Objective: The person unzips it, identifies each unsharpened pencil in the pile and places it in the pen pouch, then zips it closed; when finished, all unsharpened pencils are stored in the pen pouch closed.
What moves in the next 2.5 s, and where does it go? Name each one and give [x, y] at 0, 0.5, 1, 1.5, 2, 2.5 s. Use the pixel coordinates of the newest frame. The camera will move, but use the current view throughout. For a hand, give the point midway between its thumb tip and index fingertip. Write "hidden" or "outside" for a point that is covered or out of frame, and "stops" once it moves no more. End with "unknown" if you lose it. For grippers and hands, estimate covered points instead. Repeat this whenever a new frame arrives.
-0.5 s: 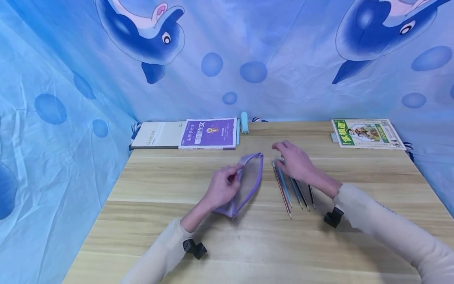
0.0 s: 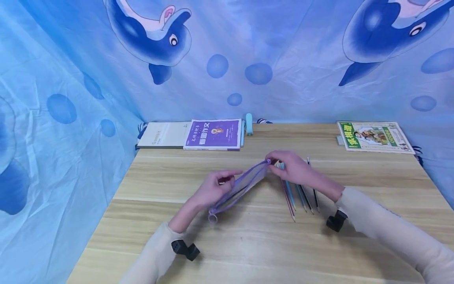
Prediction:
purple mesh pen pouch: [240, 189] [238, 175] [231, 177] [242, 173] [244, 171] [231, 180]
left hand: [232, 178] [202, 185] [208, 186] [209, 190] [208, 184] [205, 182]
right hand: [263, 165] [265, 159] [230, 168] [192, 180] [204, 181] [223, 176]

